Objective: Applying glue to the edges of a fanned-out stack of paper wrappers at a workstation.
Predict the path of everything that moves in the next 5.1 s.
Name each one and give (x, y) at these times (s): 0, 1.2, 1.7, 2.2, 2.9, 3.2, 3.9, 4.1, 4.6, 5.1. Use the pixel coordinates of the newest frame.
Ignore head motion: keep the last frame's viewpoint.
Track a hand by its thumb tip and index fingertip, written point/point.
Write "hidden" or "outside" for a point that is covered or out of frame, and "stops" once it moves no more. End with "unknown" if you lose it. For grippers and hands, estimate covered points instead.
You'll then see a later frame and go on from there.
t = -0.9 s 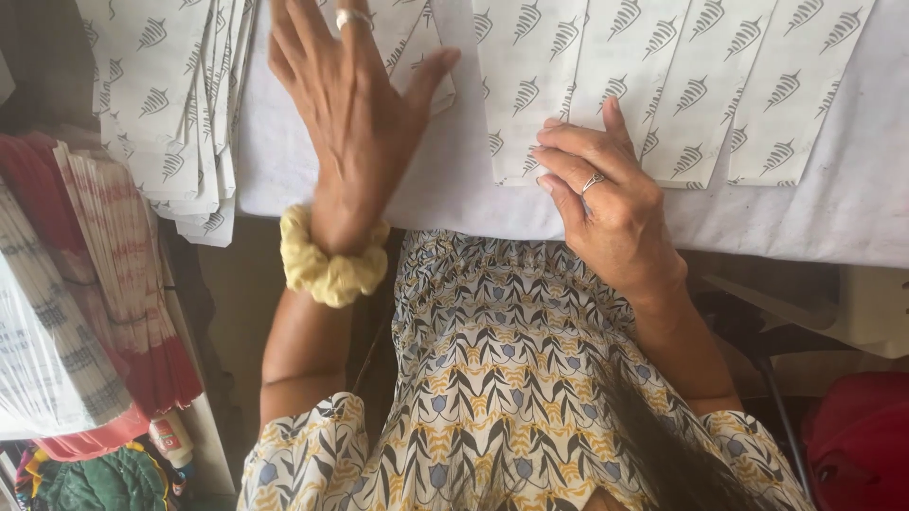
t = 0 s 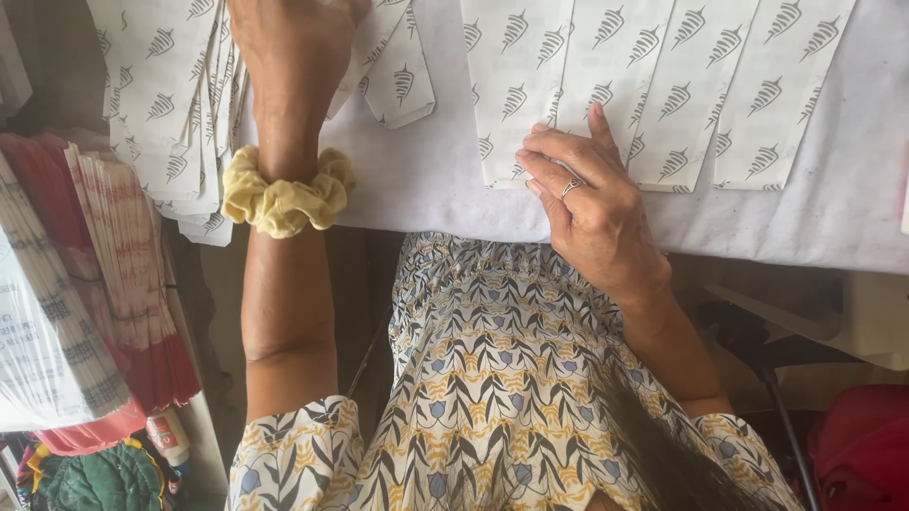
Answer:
white leaf-print paper wrapper: (355, 43) (286, 56) (185, 97) (185, 97) (185, 97) (185, 97) (185, 97) (181, 82) (328, 73) (359, 94)
white leaf-print paper wrapper: (399, 64) (399, 64) (386, 59) (418, 79) (408, 96) (412, 96) (414, 85) stops
left hand: (347, 1)/outside outside (363, 72)/(380, 78) (452, 141)/(441, 96) (423, 187)/(422, 173) (426, 182)/(421, 173) (295, 107)/(273, 82) (199, 109)/(197, 131) (407, 132)/(348, 89) (372, 160)/(345, 130)
right hand: (531, 170)/(520, 152) (533, 168)/(516, 157) (532, 170)/(514, 159) (541, 173)/(509, 155) (444, 192)/(449, 173) (448, 175)/(457, 179) (460, 168)/(451, 157) (459, 169)/(448, 157) (463, 167)/(450, 153) (462, 168)/(433, 152)

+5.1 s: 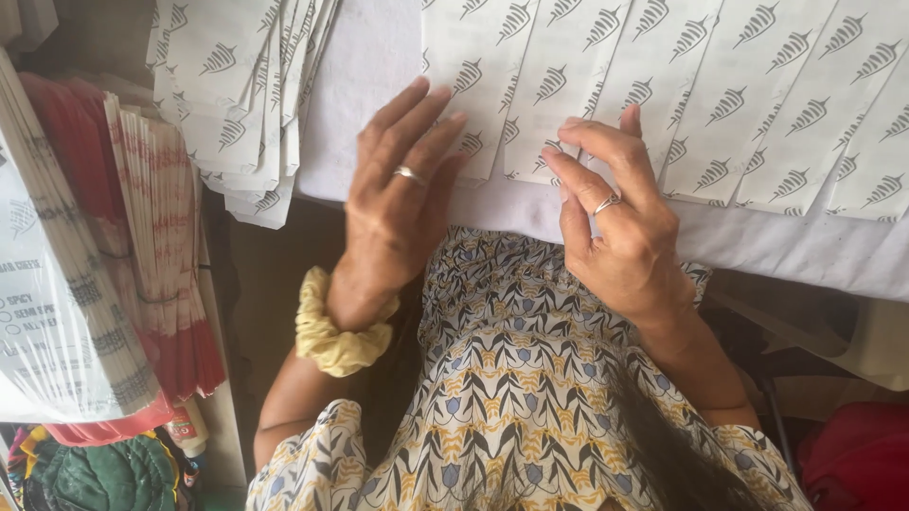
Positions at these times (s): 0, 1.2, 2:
left hand: (465, 150)/(456, 117) (446, 141)/(450, 134) outside
right hand: (574, 171)/(548, 151) (479, 155)/(485, 163) (485, 164)/(483, 154)

